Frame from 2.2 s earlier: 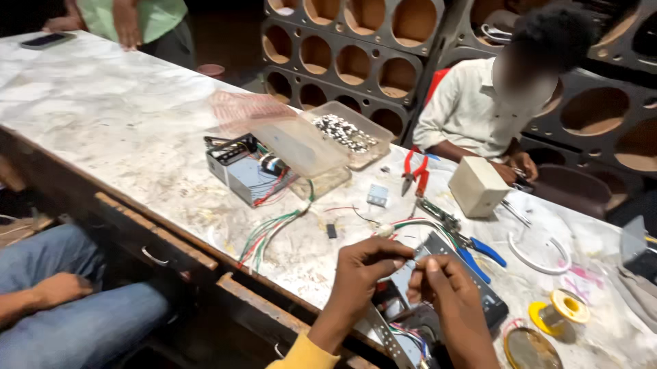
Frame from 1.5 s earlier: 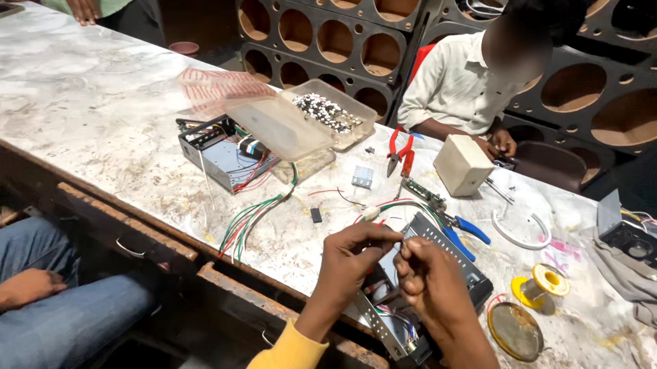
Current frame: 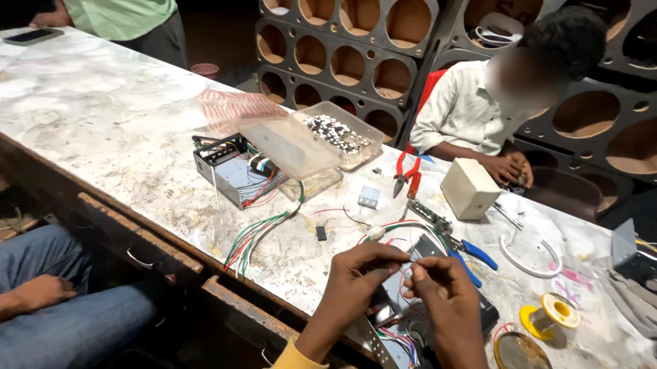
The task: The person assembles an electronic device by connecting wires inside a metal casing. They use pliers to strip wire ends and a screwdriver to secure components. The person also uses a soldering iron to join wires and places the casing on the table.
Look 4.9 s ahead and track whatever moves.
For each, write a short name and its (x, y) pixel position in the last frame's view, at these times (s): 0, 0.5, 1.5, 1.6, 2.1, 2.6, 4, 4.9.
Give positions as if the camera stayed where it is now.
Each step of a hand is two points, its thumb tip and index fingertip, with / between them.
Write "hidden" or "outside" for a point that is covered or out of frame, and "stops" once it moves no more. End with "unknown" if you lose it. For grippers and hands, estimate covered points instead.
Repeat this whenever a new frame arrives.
left hand: (392, 273)/(403, 260) (400, 279)/(396, 249) (391, 261)/(393, 268) (391, 260)/(393, 268) (396, 272)/(398, 276) (398, 265)/(399, 271) (400, 274)/(402, 271) (397, 265)/(397, 263)
right hand: (420, 272)/(419, 264) (416, 277)/(413, 273) (409, 278)/(412, 270) (408, 279)/(410, 271) (414, 286)/(407, 299) (413, 281)/(421, 269) (421, 270)/(414, 281) (420, 270)/(401, 280)

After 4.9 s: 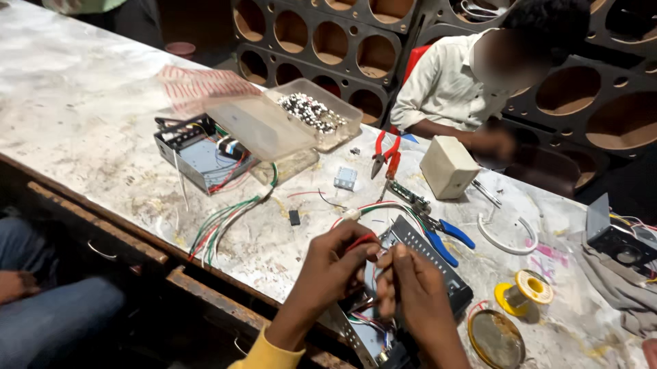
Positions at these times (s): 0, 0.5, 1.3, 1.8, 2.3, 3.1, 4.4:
left hand: (375, 248)/(374, 245) (372, 245)/(374, 248) (382, 254)/(383, 256) (382, 252)/(381, 256) (385, 258)/(383, 258) (378, 261)/(381, 250) (377, 266)/(378, 258)
right hand: (399, 251)/(381, 262) (387, 265)/(388, 260) (402, 260)/(394, 270) (394, 263)/(399, 253) (404, 262)/(399, 260) (395, 266)/(398, 258) (401, 260)/(394, 275)

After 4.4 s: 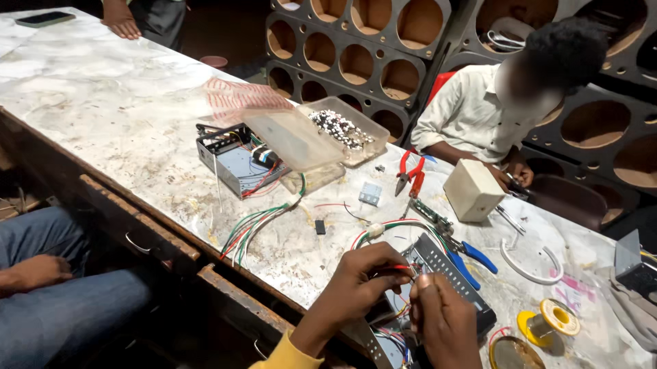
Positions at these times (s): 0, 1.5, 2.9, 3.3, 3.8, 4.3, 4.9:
thin red and black wires: (413, 274) (421, 272) (409, 231) (405, 230) (416, 236) (418, 231) (424, 236)
left hand: (402, 280)/(404, 272) (406, 276)/(406, 273) (407, 228)/(401, 232) (398, 220)/(392, 224) (410, 228)/(407, 231) (411, 227)/(408, 231) (421, 235)/(415, 237)
right hand: (424, 278)/(415, 293) (436, 276)/(431, 281) (368, 306)/(373, 287) (368, 311)/(370, 289) (370, 298)/(381, 283) (373, 291)/(388, 269) (372, 295)/(376, 281)

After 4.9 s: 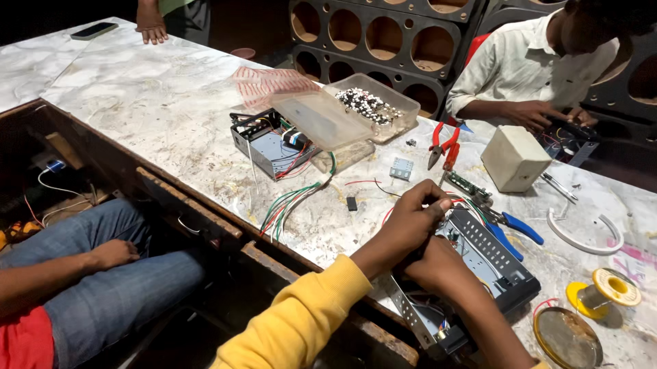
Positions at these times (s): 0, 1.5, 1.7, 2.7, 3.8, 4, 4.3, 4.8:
thin red and black wires: (454, 205) (440, 199) (437, 193) (456, 207) (451, 217) (473, 213) (473, 213) (481, 237)
left hand: (449, 204)/(444, 207) (437, 193)/(436, 197) (430, 193)/(430, 198) (443, 200)/(438, 212) (455, 217)/(438, 199) (459, 241)/(453, 236) (441, 291)/(447, 284) (482, 275)/(465, 246)
right hand: (403, 267)/(408, 254) (404, 262)/(414, 254) (405, 254)/(408, 246) (467, 209)/(468, 209) (564, 293)/(573, 288) outside outside (477, 353)/(479, 339)

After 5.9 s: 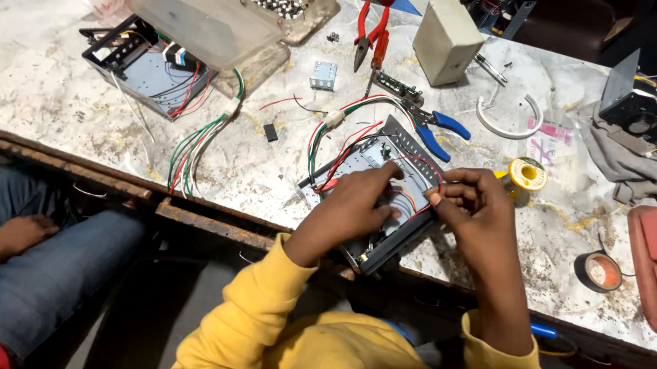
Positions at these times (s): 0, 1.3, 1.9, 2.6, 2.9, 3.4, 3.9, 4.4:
thin red and black wires: (421, 164) (405, 143) (400, 142) (406, 144) (408, 144) (405, 145) (413, 135) (419, 143)
left hand: (396, 213)/(404, 174) (401, 165)/(404, 185) (393, 188)/(391, 188) (408, 184)/(398, 188) (410, 196)/(411, 189) (410, 193)/(391, 195) (408, 174)/(399, 150) (395, 179)/(379, 177)
right hand: (431, 198)/(446, 178) (462, 224)/(468, 217) (439, 242)/(443, 236) (437, 240)/(441, 234) stops

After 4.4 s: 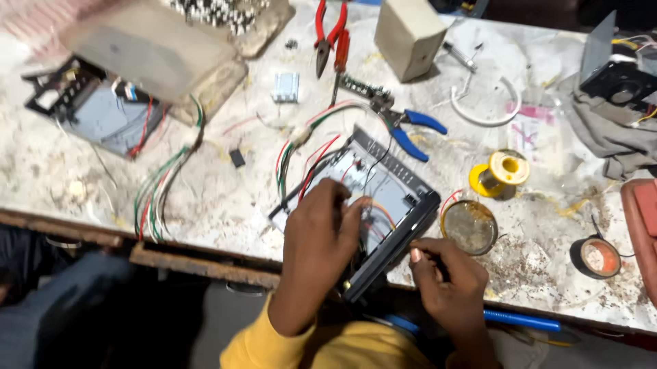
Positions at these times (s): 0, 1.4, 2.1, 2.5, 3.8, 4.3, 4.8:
open metal stereo casing with black faceplate: (358, 210) (358, 210) (358, 210) (357, 210) (350, 211) (339, 215) (340, 214)
thin red and black wires: (370, 176) (395, 177) (392, 177) (397, 185) (388, 177) (378, 188) (377, 189)
left hand: (363, 199)/(346, 198) (397, 209)/(380, 215) (393, 212)/(382, 213) (391, 215)/(385, 217) (366, 213)/(381, 198) (342, 236)/(346, 228) (315, 237)/(319, 216)
right hand: (416, 252)/(418, 245) (415, 252)/(416, 245) (415, 255)/(417, 247) (421, 248)/(421, 239) (427, 205)/(420, 201) (396, 230)/(391, 212) (397, 228)/(393, 211)

